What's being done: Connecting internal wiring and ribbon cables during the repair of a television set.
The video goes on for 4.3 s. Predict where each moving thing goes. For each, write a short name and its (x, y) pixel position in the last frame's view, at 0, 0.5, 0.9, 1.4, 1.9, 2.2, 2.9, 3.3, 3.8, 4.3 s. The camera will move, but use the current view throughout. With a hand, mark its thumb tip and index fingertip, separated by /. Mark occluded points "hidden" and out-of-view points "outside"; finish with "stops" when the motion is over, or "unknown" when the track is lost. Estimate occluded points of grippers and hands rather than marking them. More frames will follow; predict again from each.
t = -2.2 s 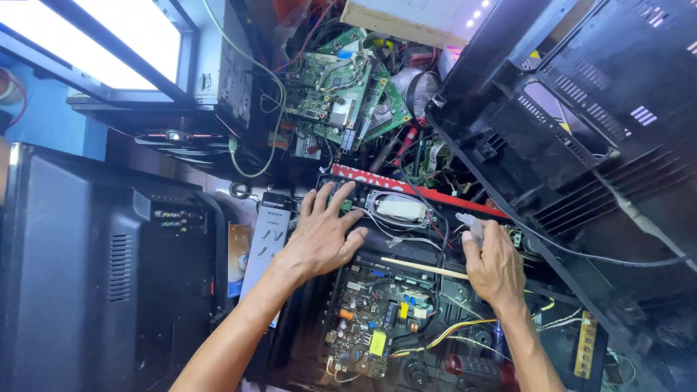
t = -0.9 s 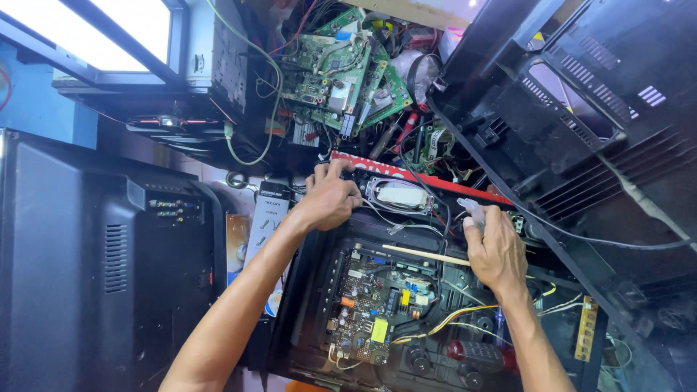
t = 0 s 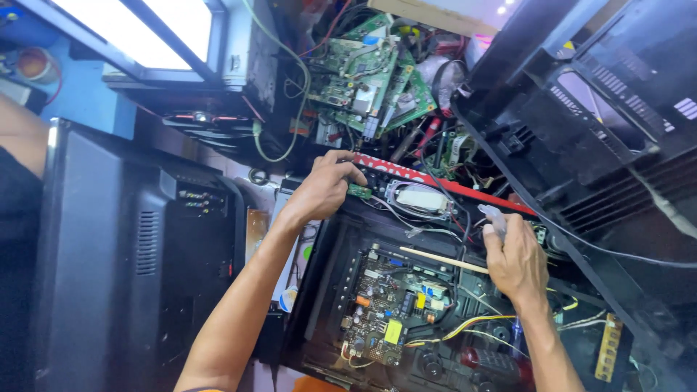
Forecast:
translucent grey plastic bracket: (497, 219) (499, 220) (498, 218) (490, 211) (484, 216) (480, 220) (479, 223) stops
left hand: (339, 181)/(364, 182) (339, 194)/(348, 192) (396, 224)/(384, 216) (397, 217)/(389, 215) (401, 215)/(397, 212) (405, 214)/(401, 209) (402, 217)/(398, 205) (400, 218)/(397, 213) (402, 229)/(395, 227) (438, 238)/(426, 235)
right hand: (488, 229)/(498, 225) (489, 228)/(499, 225) (492, 226)/(502, 222) (498, 224)/(493, 213) (487, 226)/(495, 228) (486, 229)/(491, 229) (490, 227)/(485, 225) stops

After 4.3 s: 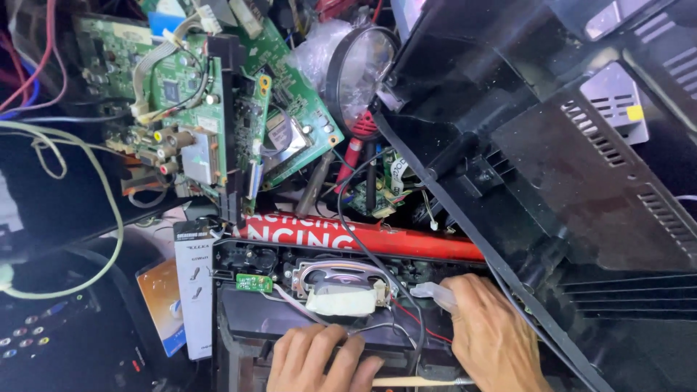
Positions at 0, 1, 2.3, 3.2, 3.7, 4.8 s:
translucent grey plastic bracket: (440, 295) (447, 286) (453, 283) (488, 388) (470, 344) (456, 305)
left hand: (378, 353)/(362, 342) (383, 384)/(354, 378) (396, 315)/(412, 310) (416, 292)/(414, 281) (412, 277)/(408, 270) (423, 278)/(417, 271)
right hand: (456, 305)/(445, 293) (464, 309)/(447, 280) (457, 294)/(452, 291) (473, 381)/(481, 379) (491, 344)/(470, 321) (471, 313)/(454, 302)

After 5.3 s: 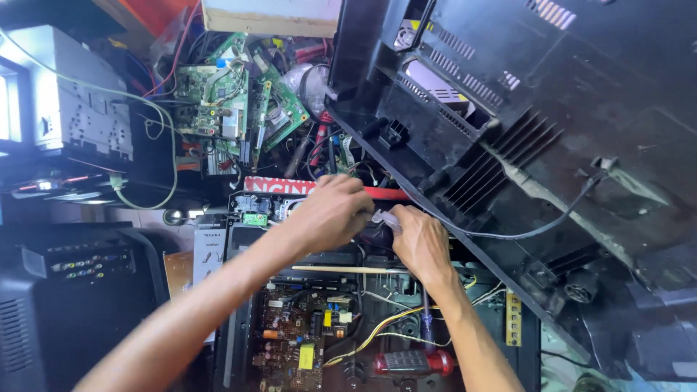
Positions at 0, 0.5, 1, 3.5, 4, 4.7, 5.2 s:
translucent grey plastic bracket: (390, 221) (387, 229) (392, 230) hidden hidden (441, 263) (457, 239)
left hand: (363, 219)/(366, 213) (308, 279)/(301, 267) (313, 262)/(308, 252) unknown
right hand: (398, 226)/(389, 219) (379, 224)/(382, 221) (383, 219)/(383, 221) (394, 254)/(395, 265) (397, 234)/(390, 250) (422, 252)/(420, 238) (437, 246)/(447, 235)

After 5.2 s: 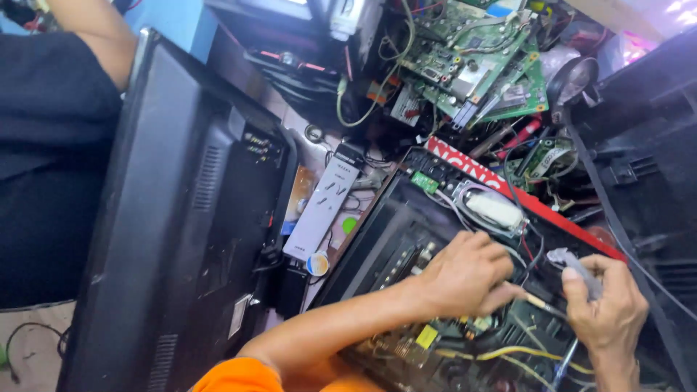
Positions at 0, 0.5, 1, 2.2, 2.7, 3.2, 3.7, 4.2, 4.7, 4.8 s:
translucent grey plastic bracket: (580, 273) (540, 308) (512, 289) stops
left hand: (524, 296)/(496, 279) (349, 235)/(358, 234) (295, 310)/(305, 297) (446, 180)/(460, 159) (467, 202)/(485, 181) stops
right hand: (570, 273)/(584, 266) (538, 317)/(538, 302) (566, 344)/(559, 322) (516, 217)/(513, 229) (525, 211)/(512, 222) (514, 205)/(507, 217) (522, 201)/(509, 217) (516, 198)/(507, 210) (518, 204)/(507, 209) (520, 205)/(509, 211)

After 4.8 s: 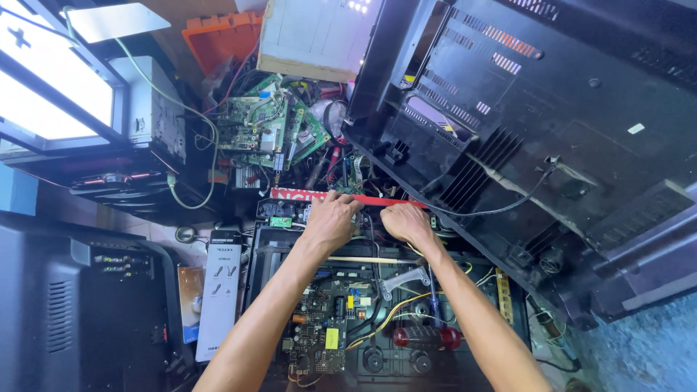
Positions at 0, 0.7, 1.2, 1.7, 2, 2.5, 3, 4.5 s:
left hand: (353, 226)/(360, 211) (356, 228)/(359, 211) (356, 229)/(359, 209) (342, 230)/(347, 202) (343, 230)/(347, 205) (344, 228)/(347, 204) (285, 208)/(281, 200) (367, 228)/(368, 222)

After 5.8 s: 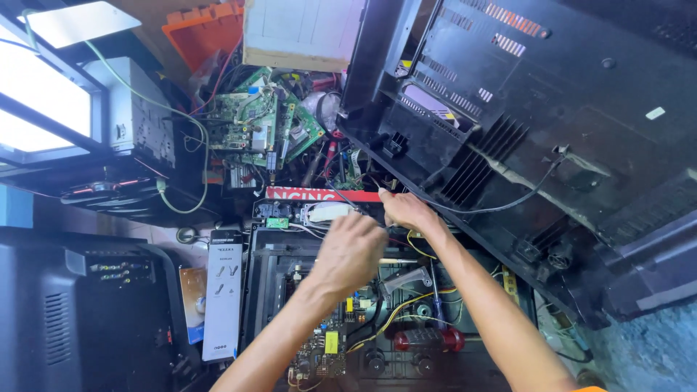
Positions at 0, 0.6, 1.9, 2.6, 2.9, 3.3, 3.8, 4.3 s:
left hand: (379, 243)/(379, 242) (384, 222)/(382, 222) (383, 212)/(380, 211) (383, 218)/(380, 208) (387, 218)/(378, 209) (388, 219)/(379, 210) (387, 221)/(377, 212) (379, 206)/(375, 205)
right hand: (381, 193)/(382, 230) (381, 186)/(388, 211) (385, 185)/(387, 210) (384, 188)/(387, 211) (384, 186)/(386, 213) (385, 187)/(385, 214) (382, 188)/(384, 217) (382, 185)/(383, 230)

